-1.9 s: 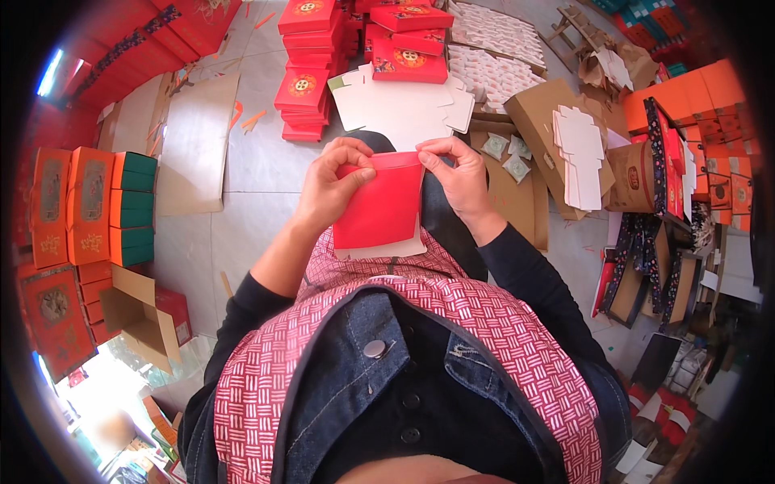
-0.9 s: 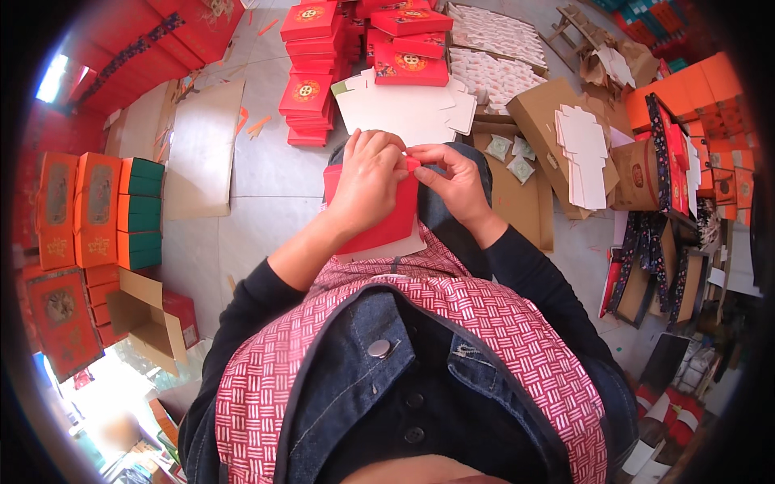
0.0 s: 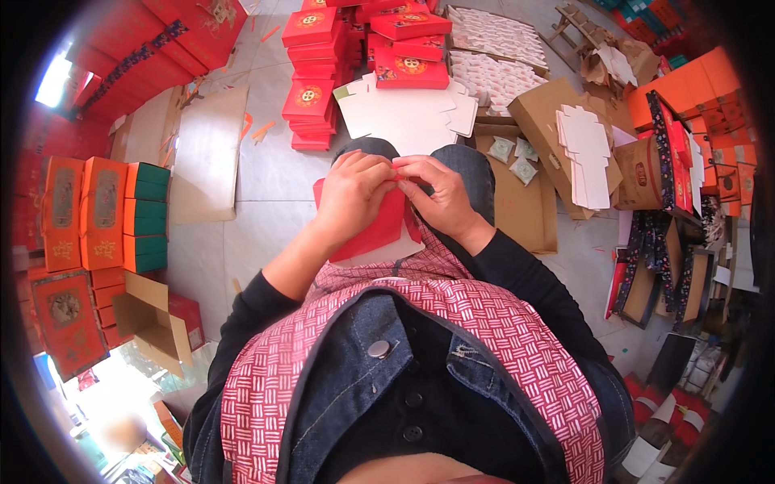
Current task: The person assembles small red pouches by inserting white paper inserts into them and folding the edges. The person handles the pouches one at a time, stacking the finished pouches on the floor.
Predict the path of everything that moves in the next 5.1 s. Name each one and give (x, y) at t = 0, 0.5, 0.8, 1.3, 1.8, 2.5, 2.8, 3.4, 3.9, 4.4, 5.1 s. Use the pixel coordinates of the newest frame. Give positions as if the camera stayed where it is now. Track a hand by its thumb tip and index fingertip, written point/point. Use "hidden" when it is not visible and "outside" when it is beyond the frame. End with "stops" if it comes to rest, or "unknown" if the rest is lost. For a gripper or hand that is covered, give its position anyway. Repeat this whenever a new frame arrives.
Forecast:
red cardboard pouch box: (371, 220) (366, 207) (360, 205) (354, 206) (346, 207) (354, 214) (352, 214) (356, 200) (360, 199) (364, 203) (365, 196)
left hand: (391, 183)/(390, 177) (360, 191)/(376, 148) (358, 190)/(377, 147) (350, 182)/(371, 147) (347, 160)/(361, 150) (347, 170)/(352, 156) (352, 169)/(354, 166) (307, 168)/(306, 144) (311, 147)/(332, 148) (319, 147)/(338, 157) (317, 137)/(333, 150)
right hand: (403, 181)/(400, 172) (400, 174)/(401, 154) (389, 168)/(392, 151) (378, 167)/(386, 157) (366, 171)/(385, 153) (363, 177)/(378, 148) (363, 179)/(370, 150) (378, 160)/(377, 137) (389, 156)/(380, 145) (395, 154)/(387, 148) (385, 163)/(392, 144)

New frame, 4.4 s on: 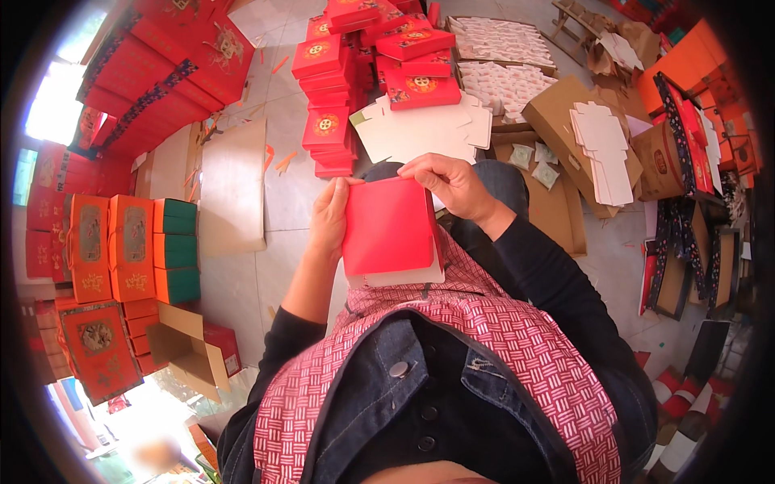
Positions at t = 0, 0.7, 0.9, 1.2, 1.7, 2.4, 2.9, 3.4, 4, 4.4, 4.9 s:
red cardboard pouch box: (390, 229) (391, 222) (375, 205) (367, 185) (418, 237) (409, 250) (303, 217) (293, 178) (306, 196) (394, 152) (535, 199)
left hand: (341, 178)/(361, 185) (338, 168)/(355, 179) (314, 169)/(333, 173) (305, 181)/(315, 169) (370, 220)/(363, 180) (377, 234)/(363, 189) (258, 222)/(266, 214) (259, 180)/(270, 175) (272, 196)/(283, 186) (328, 179)/(329, 165) (472, 228)/(459, 213)
right hand: (415, 179)/(407, 174) (407, 188)/(411, 169) (405, 215)/(410, 144) (428, 220)/(424, 200) (482, 231)/(418, 212) (457, 201)/(406, 212) (475, 143)/(466, 144) (510, 147)/(515, 141) (485, 116)/(487, 116) (493, 59)/(484, 59) (566, 205)/(584, 155)

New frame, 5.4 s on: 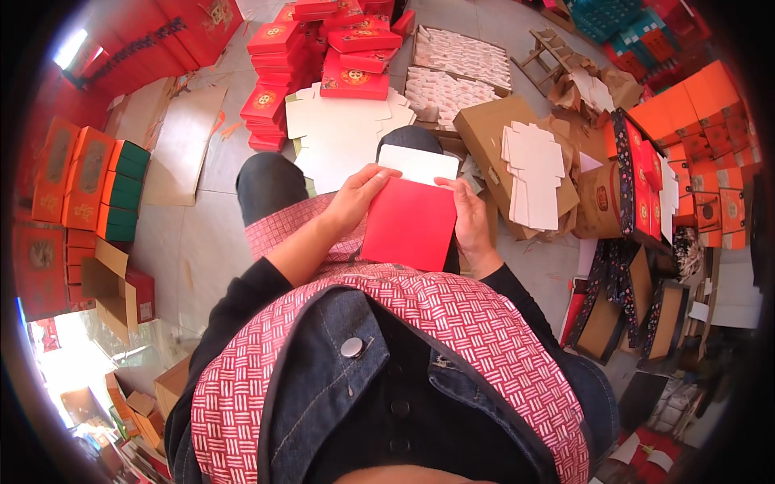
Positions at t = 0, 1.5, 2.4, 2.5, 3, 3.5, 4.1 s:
red cardboard pouch box: (409, 218) (410, 207) (412, 213) (412, 213) (409, 219) (404, 221) (369, 181)
left hand: (387, 174)/(399, 178) (398, 188)/(396, 169) (392, 183)/(389, 181) (393, 183)/(389, 181) (395, 190)/(390, 184) (399, 198)/(398, 177) (332, 139)/(354, 146)
right hand: (458, 186)/(439, 184) (417, 175)/(400, 161) (452, 177)/(452, 169) (451, 177)/(451, 170) (450, 199)/(450, 195) (450, 202)/(446, 199) (393, 166)/(381, 140)

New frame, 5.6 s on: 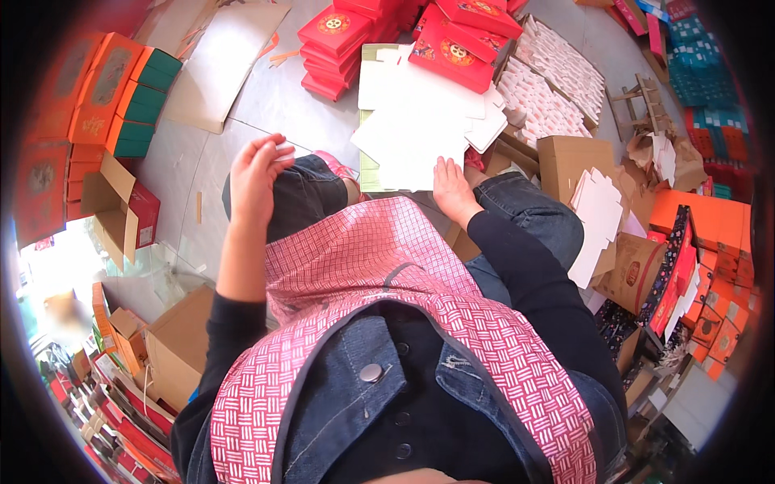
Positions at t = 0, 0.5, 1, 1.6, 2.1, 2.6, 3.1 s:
flat red-and-white box blank: (415, 133) (414, 141) (410, 147) (413, 143) (414, 144) (403, 170) (405, 148)
left hand: (271, 140)/(281, 135) (362, 202)/(361, 193) (362, 200)/(368, 194) (359, 175)/(371, 164) (371, 158)/(367, 155) (356, 168)/(353, 178) (369, 164)/(365, 159)
right hand: (443, 184)/(438, 163) (434, 190)/(438, 186) (422, 209)/(421, 197) (446, 186)/(435, 178) (439, 171)/(443, 164) (443, 183)/(434, 196) (437, 173)/(429, 180)

